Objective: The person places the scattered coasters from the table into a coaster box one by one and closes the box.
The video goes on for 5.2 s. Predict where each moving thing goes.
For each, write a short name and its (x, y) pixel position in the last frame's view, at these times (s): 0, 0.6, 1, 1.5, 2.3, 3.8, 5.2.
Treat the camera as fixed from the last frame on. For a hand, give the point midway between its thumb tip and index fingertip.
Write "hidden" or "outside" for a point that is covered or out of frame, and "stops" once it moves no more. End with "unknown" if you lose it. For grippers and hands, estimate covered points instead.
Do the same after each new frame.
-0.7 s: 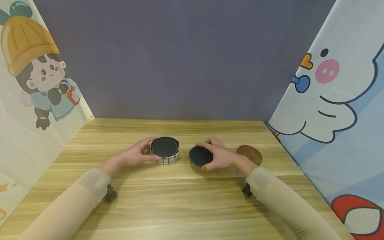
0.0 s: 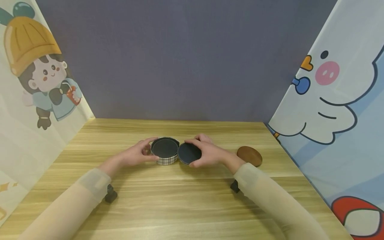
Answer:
black round coaster: (190, 153) (177, 148) (168, 146) stops
right hand: (189, 153) (176, 148) (168, 147) (164, 147) (163, 148) (197, 160) (251, 151)

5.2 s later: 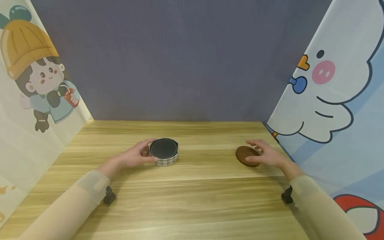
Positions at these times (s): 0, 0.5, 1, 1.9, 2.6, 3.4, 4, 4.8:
brown round coaster: (248, 156) (248, 156) (247, 156) (238, 154) (215, 149) (190, 146) (174, 145) (162, 147)
right hand: (249, 151) (252, 155) (249, 156) (239, 153) (215, 149) (190, 146) (174, 144) (163, 147)

